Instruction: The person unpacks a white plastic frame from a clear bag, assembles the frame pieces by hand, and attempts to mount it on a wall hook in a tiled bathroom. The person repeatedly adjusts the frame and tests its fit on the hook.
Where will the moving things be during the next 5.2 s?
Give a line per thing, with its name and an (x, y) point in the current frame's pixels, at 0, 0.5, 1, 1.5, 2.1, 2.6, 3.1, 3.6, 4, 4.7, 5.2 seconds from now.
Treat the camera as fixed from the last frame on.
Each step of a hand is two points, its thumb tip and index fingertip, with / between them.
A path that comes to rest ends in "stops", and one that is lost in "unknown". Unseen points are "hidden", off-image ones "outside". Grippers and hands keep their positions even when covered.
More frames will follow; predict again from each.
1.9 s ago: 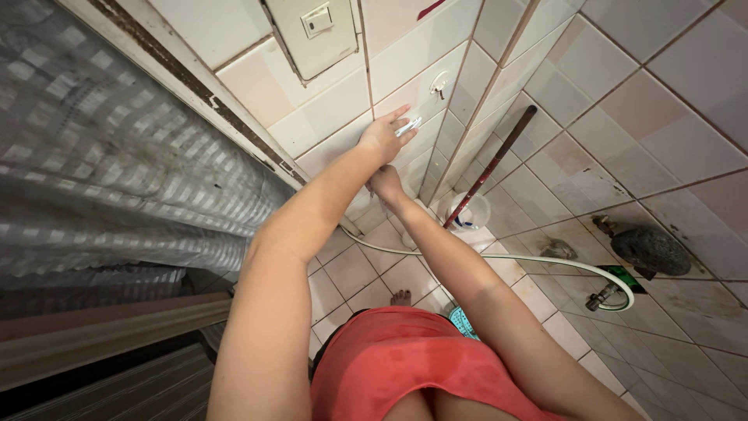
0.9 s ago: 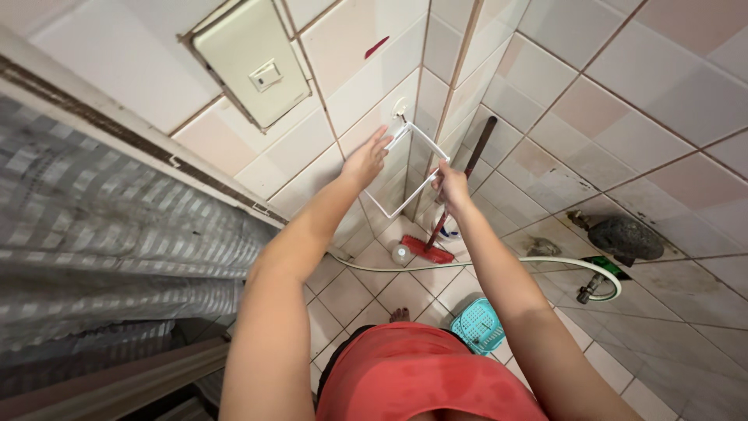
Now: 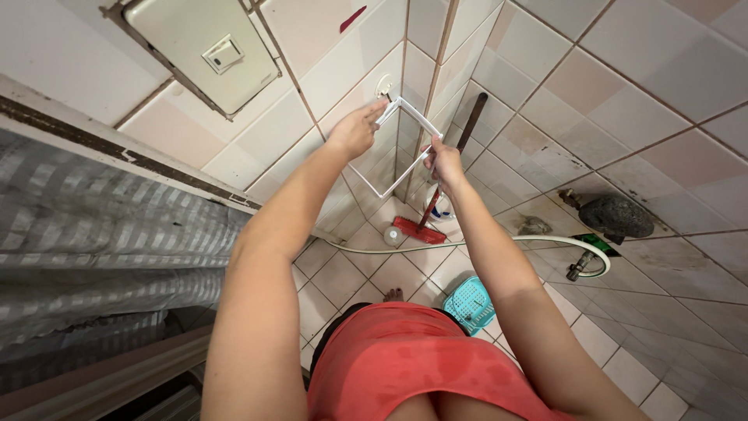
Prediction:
white rectangular plastic frame: (393, 146) (389, 152) (374, 134) (372, 154) (392, 146) (392, 153) (392, 153) (450, 210) (527, 268) outside outside
clear square adhesive hook pad: hidden hidden hidden hidden hidden hidden hidden hidden (628, 320) outside outside
left hand: (362, 143)/(363, 131) (358, 144)/(354, 134) (359, 148)/(354, 134) (364, 146)/(357, 134) (363, 144)/(357, 134) (356, 152)/(355, 140) (352, 154)/(354, 140) (423, 206)/(435, 182) (540, 283)/(547, 263) outside outside
right hand: (436, 135)/(423, 152) (427, 143)/(415, 159) (361, 151)/(355, 163) (404, 155)/(398, 168) (438, 133)/(428, 148) (436, 146)/(426, 160) (439, 145)/(428, 159) (499, 201)/(482, 212) (651, 285)/(615, 274) outside outside

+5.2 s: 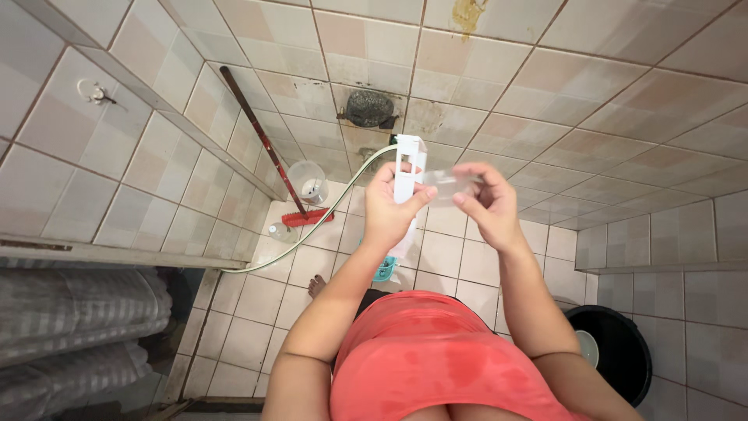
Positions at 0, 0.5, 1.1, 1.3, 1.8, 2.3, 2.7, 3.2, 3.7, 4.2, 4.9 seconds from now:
white rectangular plastic frame: (407, 193) (403, 184) (408, 205) (405, 204) (389, 210) (394, 210) (409, 202) (424, 202) (421, 206) (413, 209) (404, 210)
clear square adhesive hook pad: (448, 187) (442, 181) (431, 184) (430, 184) (443, 206) (446, 211) (426, 189) (418, 187) (415, 188) (410, 190) (404, 187)
clear square adhesive hook pad: (485, 224) (475, 235) (460, 239) (459, 240) (457, 244) (455, 248) (454, 251) hidden hidden hidden hidden
left hand: (434, 191)/(417, 172) (415, 190)/(420, 165) (390, 199)/(423, 183) (389, 195)/(417, 179) (377, 189)/(404, 173) (386, 197)/(406, 170) (407, 197)/(411, 168) (401, 214)/(411, 180) (409, 205)/(410, 170) (411, 201)/(408, 175) (374, 194)/(395, 174)
right hand: (457, 199)/(459, 174) (447, 193)/(453, 177) (434, 193)/(440, 185) (439, 199)/(449, 186) (454, 203)/(458, 215) (455, 208)/(460, 221) (440, 205)/(455, 182) (429, 194)/(437, 192) (426, 201)/(430, 196) (423, 198)/(429, 197) (420, 192)/(427, 195)

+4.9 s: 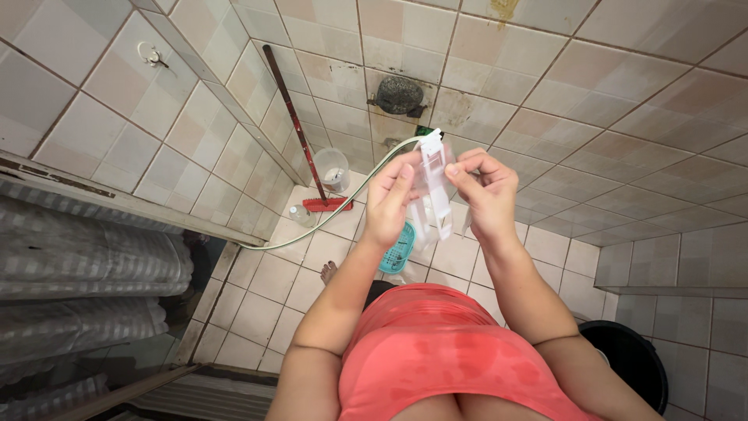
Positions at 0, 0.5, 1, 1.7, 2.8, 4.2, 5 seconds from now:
white rectangular plastic frame: (431, 187) (437, 189) (431, 195) (416, 203) (393, 135) (383, 123) (393, 126)
clear square adhesive hook pad: (434, 165) (435, 169) (432, 174) (414, 168) (396, 91) (396, 78) (410, 86)
clear square adhesive hook pad: hidden hidden hidden hidden (450, 182) (415, 171) (400, 176)
left hand: (405, 167)/(426, 152) (425, 183)/(432, 156) (431, 185)/(426, 164) (406, 168)/(407, 156) (437, 203)/(413, 166) (383, 189)/(397, 160) (399, 185)/(409, 173)
right hand: (449, 171)/(455, 175) (441, 176)/(447, 178) (444, 176)/(449, 181) (430, 177)/(436, 181) (510, 134)/(469, 133) (431, 167)/(428, 153) (407, 167)/(421, 152)

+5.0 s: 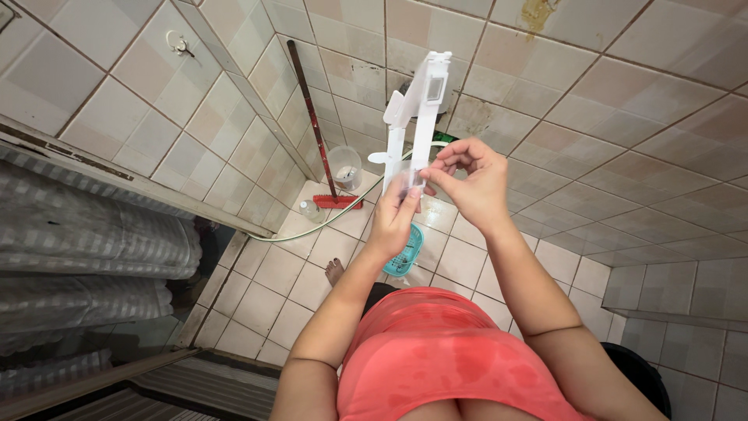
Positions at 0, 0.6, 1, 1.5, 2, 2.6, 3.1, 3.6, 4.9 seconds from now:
white rectangular plastic frame: (414, 129) (413, 127) (407, 130) (411, 138) (402, 146) (395, 163) (403, 165) (409, 157) (363, 201)
clear square adhesive hook pad: (435, 89) (433, 87) (427, 88) (436, 97) (424, 106) (447, 130) (446, 131) (392, 133) (319, 180)
clear square adhesive hook pad: (417, 179) (417, 180) (413, 182) (410, 185) (397, 191) (394, 202) (400, 205) hidden hidden
left hand: (416, 189)/(426, 177) (418, 190)/(426, 179) (423, 194)/(423, 178) (410, 186)/(417, 175) (401, 193)/(403, 188) (407, 209)/(401, 200) (413, 211)/(401, 209) (406, 207)/(365, 171) (311, 185)/(315, 183)
right hand: (426, 171)/(441, 156) (425, 172)/(440, 155) (430, 172)/(442, 151) (426, 178)/(434, 160) (437, 156)/(434, 161) (457, 139)/(443, 141) (444, 139)/(438, 138) (396, 145)/(406, 138) (384, 152)/(383, 158)

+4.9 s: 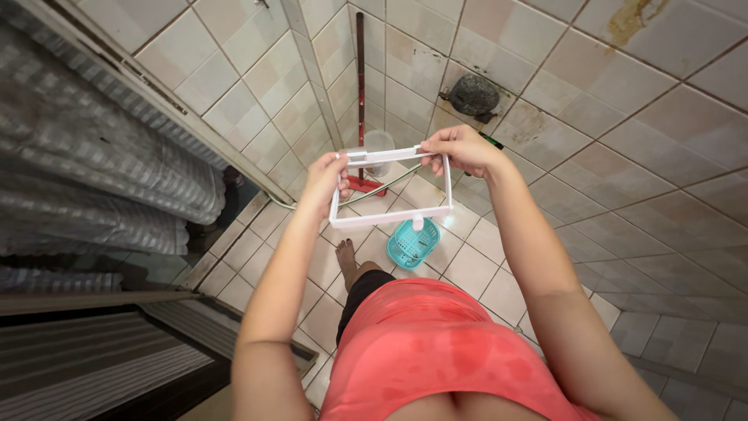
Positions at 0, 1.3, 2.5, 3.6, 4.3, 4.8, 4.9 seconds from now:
white rectangular plastic frame: (392, 187) (359, 213) (355, 200) (344, 189) (328, 196) stops
clear square adhesive hook pad: (354, 156) (334, 194) (336, 182) (298, 140) (291, 165) stops
clear square adhesive hook pad: hidden hidden hidden (395, 115) (378, 157) (371, 155) (372, 151)
left hand: (346, 158)/(349, 157) (333, 196)/(333, 193) (335, 183)/(336, 181) (295, 146)/(300, 139) (284, 184)/(281, 173) stops
right hand: (426, 145)/(423, 151) (415, 254)/(419, 251) (385, 244)/(386, 242) (417, 126)/(416, 95) (407, 166)/(388, 147) (395, 173)/(385, 161) (396, 168)/(390, 162)

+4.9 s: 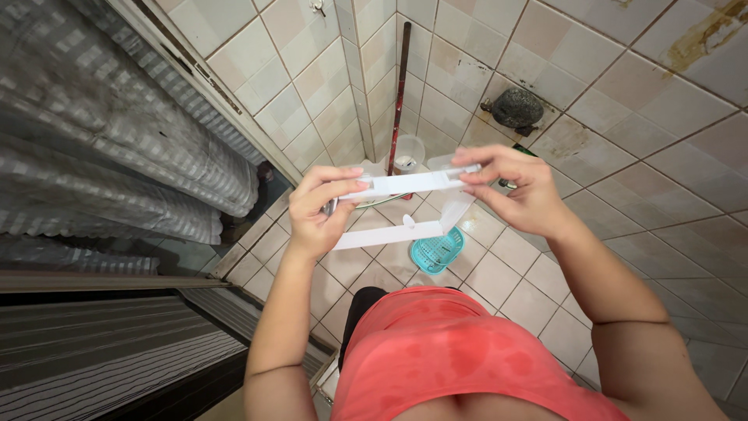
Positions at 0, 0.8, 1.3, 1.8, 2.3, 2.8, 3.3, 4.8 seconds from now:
white rectangular plastic frame: (400, 208) (426, 172) (419, 174) (402, 178) (405, 164) (397, 171) (394, 143) (301, 168)
clear square adhesive hook pad: (367, 178) (371, 149) (370, 147) (365, 145) (358, 136) (351, 141) (334, 120) (289, 96)
clear square adhesive hook pad: (448, 168) (442, 136) (439, 128) (427, 135) (422, 127) (412, 128) (411, 118) (372, 161)
left hand: (357, 193)/(360, 183) (371, 156)/(375, 148) (370, 156)/(368, 143) (365, 154)/(370, 143) (356, 142)/(355, 129) (348, 150)/(349, 132) (275, 125)/(324, 104) (314, 112)/(293, 105)
right hand: (470, 187)/(466, 181) (447, 142)/(441, 133) (438, 139)/(442, 131) (432, 144)/(419, 135) (424, 136)/(419, 127) (420, 134)/(415, 126) (413, 120)/(412, 112) (390, 165)/(381, 160)

